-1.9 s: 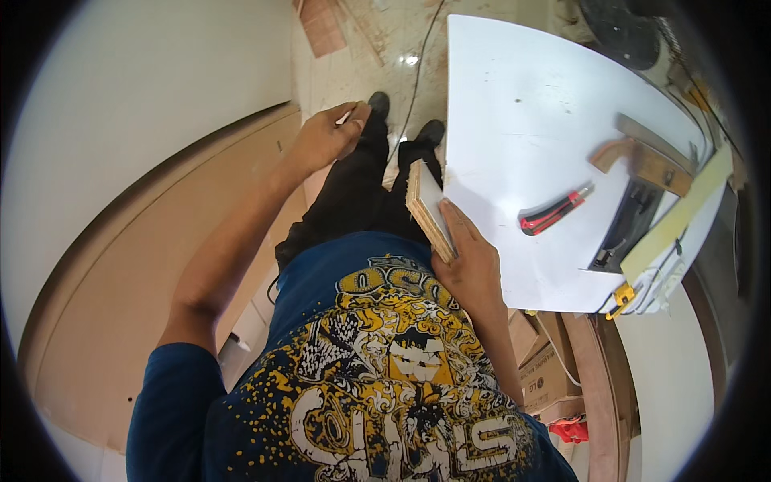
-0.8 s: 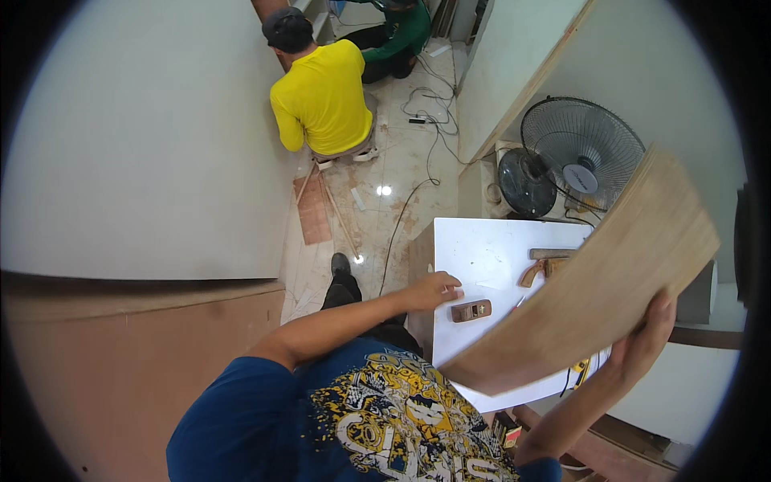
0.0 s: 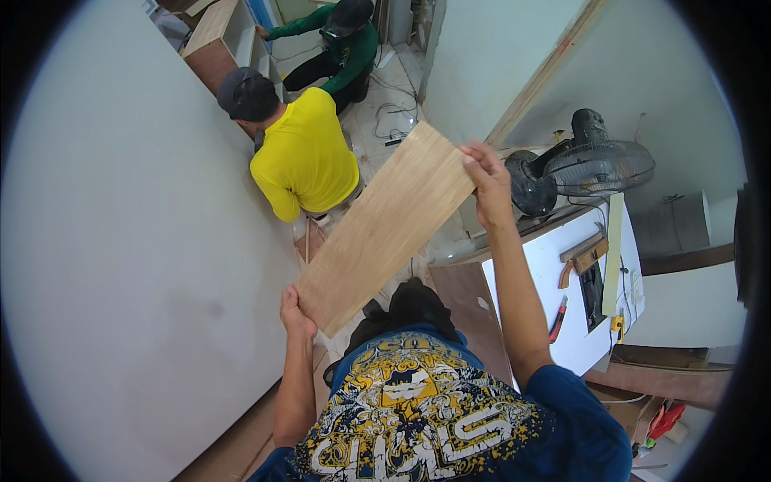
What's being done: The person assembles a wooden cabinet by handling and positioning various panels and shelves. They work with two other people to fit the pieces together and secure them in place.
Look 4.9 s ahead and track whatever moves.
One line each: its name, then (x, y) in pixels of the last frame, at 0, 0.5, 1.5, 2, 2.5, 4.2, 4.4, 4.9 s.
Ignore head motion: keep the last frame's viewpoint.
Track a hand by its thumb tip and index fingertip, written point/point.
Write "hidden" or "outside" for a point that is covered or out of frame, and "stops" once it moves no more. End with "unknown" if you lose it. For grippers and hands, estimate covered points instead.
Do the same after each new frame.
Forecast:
plywood shelf board with one white face: (385, 229) (359, 216) (385, 107) (378, 90) (353, 73) (259, 45) (250, 48) (245, 55)
left hand: (291, 287)/(298, 283) (267, 260)/(276, 262) (277, 134)/(297, 148) (294, 80)/(284, 91) (282, 63)/(279, 73) (251, 44)/(242, 56) (245, 59)/(236, 67) (238, 70)/(230, 77)
right hand: (470, 158)/(476, 140) (429, 131)/(426, 147) (435, 22)/(423, 20) (426, 34)/(421, 39) (385, 26)/(383, 29) (255, 10)/(253, 12) (249, 11)/(245, 13) (245, 17)/(240, 19)

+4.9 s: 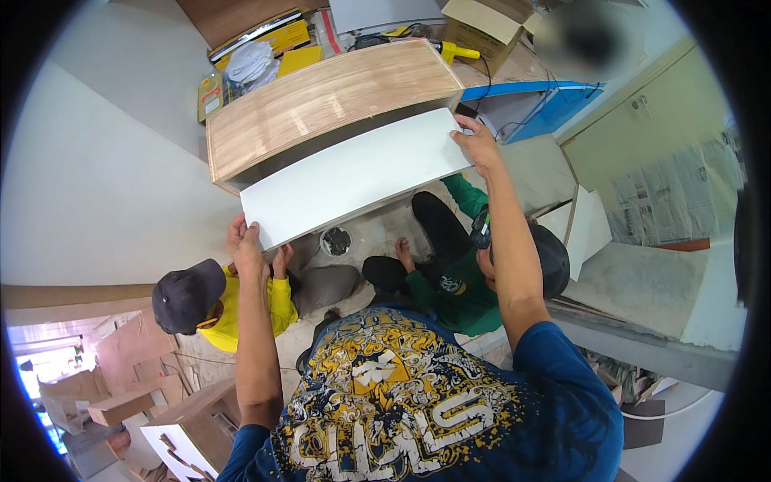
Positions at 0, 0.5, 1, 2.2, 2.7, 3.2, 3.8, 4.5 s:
left hand: (254, 225)/(247, 214) (258, 220)/(251, 209) (258, 212)/(254, 200) (261, 212)/(257, 205) (264, 214)/(268, 209) (259, 204)/(267, 200) (235, 259)/(251, 252) (314, 375)/(311, 368)
right hand: (450, 134)/(451, 119) (458, 135)/(459, 121) (460, 130)/(459, 116) (441, 134)/(444, 128) (442, 133)/(443, 130) (454, 129)/(449, 130) (388, 268)/(378, 270) (391, 185)/(374, 178)

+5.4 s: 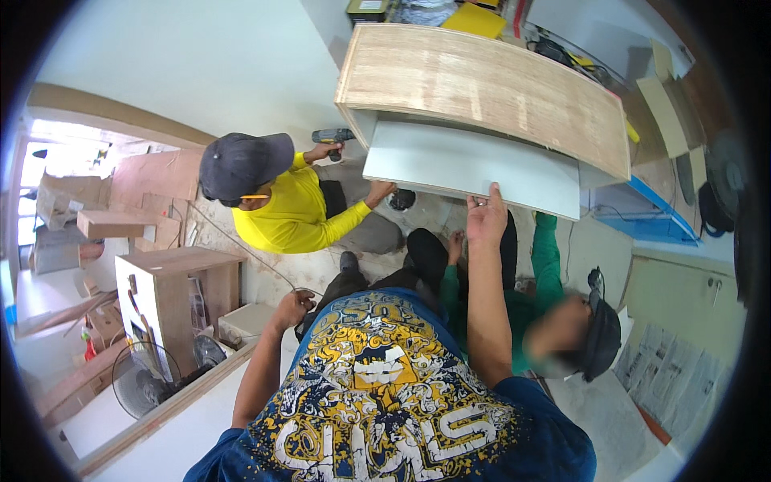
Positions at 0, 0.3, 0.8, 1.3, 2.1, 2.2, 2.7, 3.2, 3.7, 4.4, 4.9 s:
plywood shelf board with one white face: (472, 165) (481, 215) (615, 132) (444, 77) (458, 148) stops
left hand: (310, 305)/(311, 299) (324, 283)/(325, 277) (329, 275)/(328, 268) (321, 325)/(325, 328) (272, 324)/(277, 327) (261, 323)/(265, 326) (229, 338)/(232, 338) (220, 283)/(223, 284) (222, 287)/(224, 287) (229, 266)/(233, 264) (251, 262)/(254, 260)
right hand: (495, 186)/(496, 180) (499, 237)/(509, 226) (674, 81)/(645, 65) (476, 22)/(465, 2) (477, 105)/(474, 66) (484, 103)/(486, 66) (449, 116)/(446, 82) (442, 110)/(444, 80) (415, 119)/(433, 80) (382, 129)/(407, 72) (376, 128)/(406, 77)

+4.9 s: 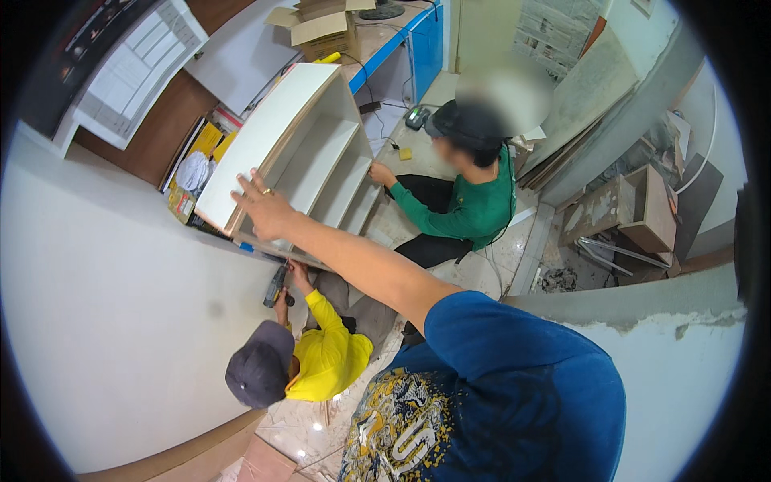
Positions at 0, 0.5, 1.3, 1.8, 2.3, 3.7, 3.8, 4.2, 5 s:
plywood shelf board with one white face: (265, 139) (265, 139) (265, 139) (265, 139) (265, 139) (270, 132) (286, 119) (296, 97) (318, 122)
left hand: (355, 408)/(355, 406) (391, 367)/(391, 366) (402, 336)/(403, 330) (398, 341)/(396, 339) (425, 336)/(417, 335) (240, 221)/(220, 217) (240, 223)/(220, 220) (228, 222)/(209, 225) (154, 245)/(171, 254)
right hand: (260, 229)/(236, 196) (407, 280)/(404, 288) (492, 326)/(490, 319) (499, 315)/(499, 312) (512, 265)/(507, 264) (500, 286)/(496, 283) (503, 276)/(500, 273) (488, 248)/(486, 244) (314, 118)/(284, 137)

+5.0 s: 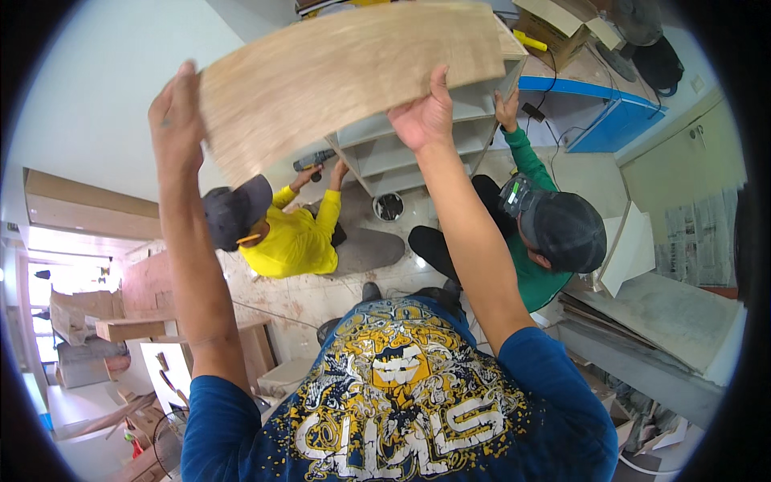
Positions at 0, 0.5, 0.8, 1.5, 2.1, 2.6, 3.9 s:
plywood shelf board with one white face: (352, 75) (419, 123) (420, 101) (423, 99) (429, 103) (427, 103) (409, 100)
left hand: (190, 68)/(210, 79) (302, 218)/(307, 219) (319, 269)/(322, 274) (331, 301)/(335, 303) (343, 283)/(349, 282) (311, 146)/(326, 140) (328, 144)/(331, 133)
right hand: (442, 67)/(407, 58) (456, 120)/(455, 114) (459, 99)/(459, 94) (450, 98)/(449, 94) (455, 99)/(454, 94) (451, 102)/(450, 98) (463, 97)/(463, 93)

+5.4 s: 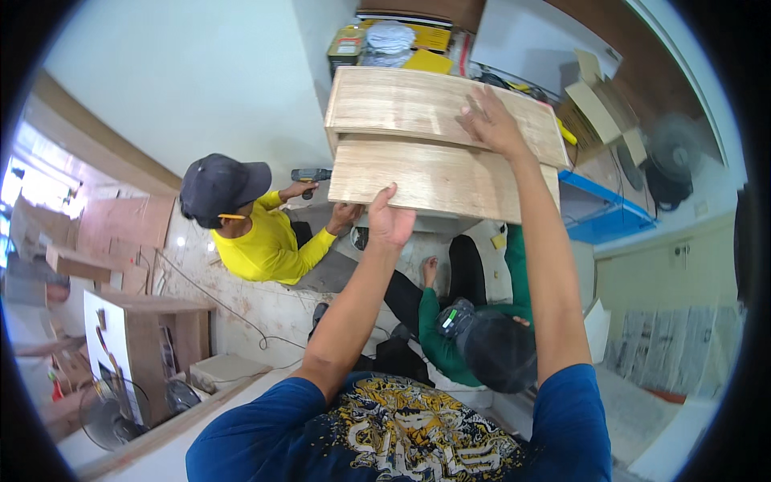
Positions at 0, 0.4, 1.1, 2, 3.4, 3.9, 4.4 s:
plywood shelf board with one white face: (443, 177) (429, 176) (404, 179) (401, 158) (456, 150) (469, 154) (441, 152)
left hand: (396, 188)/(396, 167) (394, 187)/(394, 167) (418, 195)/(409, 177) (423, 151)/(419, 142) (471, 89)/(465, 70) (495, 96)/(482, 82) (441, 80)/(427, 67)
right hand: (466, 111)/(476, 89) (442, 120)/(456, 98) (390, 73)/(404, 67) (383, 77)/(403, 71) (537, 190)/(513, 178) (551, 183)/(533, 154) (436, 193)/(406, 168)

